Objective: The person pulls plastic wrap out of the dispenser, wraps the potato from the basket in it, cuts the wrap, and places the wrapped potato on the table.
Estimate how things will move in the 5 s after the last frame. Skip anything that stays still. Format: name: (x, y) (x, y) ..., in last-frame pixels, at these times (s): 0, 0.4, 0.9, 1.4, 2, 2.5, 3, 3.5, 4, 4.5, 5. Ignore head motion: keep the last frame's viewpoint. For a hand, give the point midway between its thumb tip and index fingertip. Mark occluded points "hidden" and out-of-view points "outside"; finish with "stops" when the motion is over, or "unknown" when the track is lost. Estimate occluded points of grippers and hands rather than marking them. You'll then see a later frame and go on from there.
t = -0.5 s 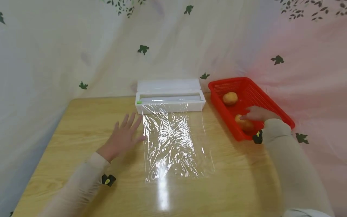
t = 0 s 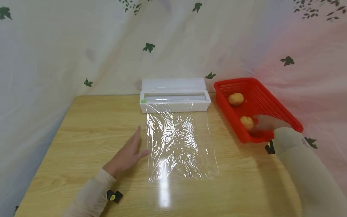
yellow potato: (247, 123) (247, 123) (218, 123) (183, 158) (181, 163) (181, 163) (181, 163) (182, 161) (178, 162) (176, 161) (178, 159)
clear plastic wrap sheet: (180, 142) (180, 142) (180, 142) (180, 142) (180, 142) (180, 142) (180, 139) (180, 138) (181, 138) (181, 138) (182, 135)
left hand: (145, 138) (143, 139) (144, 140) (145, 142) (147, 149) (150, 163) (157, 173) (157, 170) (158, 166) (157, 166) (154, 166)
right hand: (251, 124) (246, 126) (220, 125) (186, 159) (183, 164) (182, 164) (183, 163) (183, 161) (181, 165) (179, 161) (180, 160)

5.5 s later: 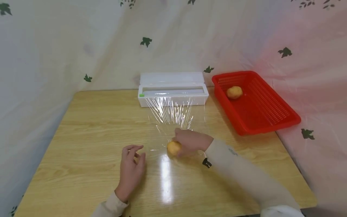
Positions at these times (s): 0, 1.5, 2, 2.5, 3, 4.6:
yellow potato: (175, 148) (183, 144) (183, 143) (180, 141) (177, 137) (173, 131)
left hand: (147, 152) (179, 144) (180, 145) (178, 140) (179, 138) (154, 125)
right hand: (176, 151) (192, 146) (193, 148) (192, 135) unknown

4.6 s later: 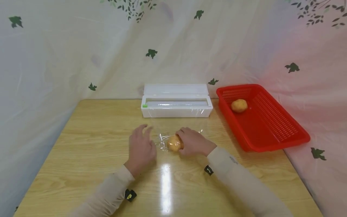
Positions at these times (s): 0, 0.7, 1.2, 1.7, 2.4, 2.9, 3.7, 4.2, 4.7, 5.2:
yellow potato: (175, 143) (180, 140) (177, 136) (175, 132) (180, 130) (177, 125) (180, 125) (179, 122) (182, 120) (180, 117)
clear plastic wrap sheet: (176, 130) (176, 125) (176, 124) (177, 121) (180, 120) (177, 120) (180, 122) (179, 121) (181, 119) (180, 116)
left hand: (155, 136) (179, 140) (177, 138) (178, 133) (179, 126) (176, 125) (179, 124) (180, 119) (180, 115) (181, 115)
right hand: (179, 143) (176, 140) (181, 136) (177, 132) (178, 127) (177, 125) (180, 121) (178, 118) (178, 115) (179, 114)

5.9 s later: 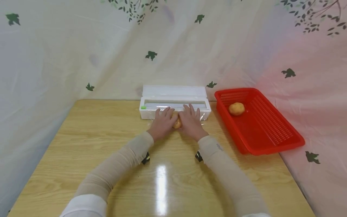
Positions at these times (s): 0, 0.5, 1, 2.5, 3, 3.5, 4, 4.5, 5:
yellow potato: (177, 122) (175, 122) (171, 123) (171, 123) (170, 123) (173, 124) (177, 124) (178, 123) (179, 137)
clear plastic wrap sheet: (177, 121) (175, 120) (171, 122) (171, 122) (171, 121) (173, 122) (178, 122) (178, 123) (179, 135)
left hand: (176, 119) (176, 122) (149, 106) (148, 109) (147, 109) (152, 104) (176, 124) (177, 122) (177, 137)
right hand: (177, 121) (178, 119) (155, 109) unknown

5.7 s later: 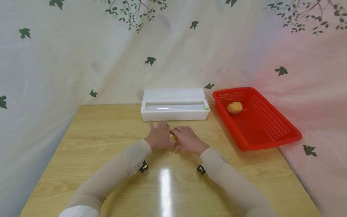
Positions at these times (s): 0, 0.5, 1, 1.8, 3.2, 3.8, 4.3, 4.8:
yellow potato: (173, 139) (175, 142) (174, 142) (173, 144) (174, 165) (173, 166) (172, 171) (176, 168)
clear plastic wrap sheet: (173, 139) (175, 142) (174, 143) (172, 151) (173, 174) (173, 179) (172, 169) (176, 168)
left hand: (175, 135) (176, 138) (175, 140) (173, 138) (180, 148) (181, 154) (180, 159) (180, 152)
right hand: (173, 140) (174, 143) (191, 122) (174, 134) (173, 159) (165, 176) (168, 171) (173, 155)

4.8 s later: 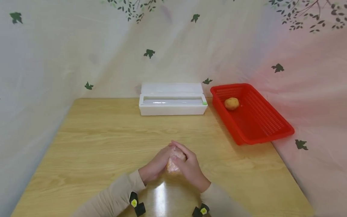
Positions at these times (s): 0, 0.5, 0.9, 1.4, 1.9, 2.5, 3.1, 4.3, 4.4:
yellow potato: (176, 162) (173, 158) (174, 157) (178, 158) (178, 170) (179, 164) (178, 153) (179, 158) (179, 158)
clear plastic wrap sheet: (176, 162) (173, 158) (174, 157) (178, 159) (179, 171) (180, 165) (178, 153) (180, 158) (180, 158)
left hand: (179, 146) (173, 146) (176, 148) (180, 151) (186, 165) (182, 157) (179, 145) (181, 148) (181, 147)
right hand: (173, 149) (170, 146) (171, 145) (177, 139) (168, 153) (173, 144) (180, 143) (182, 151) (182, 150)

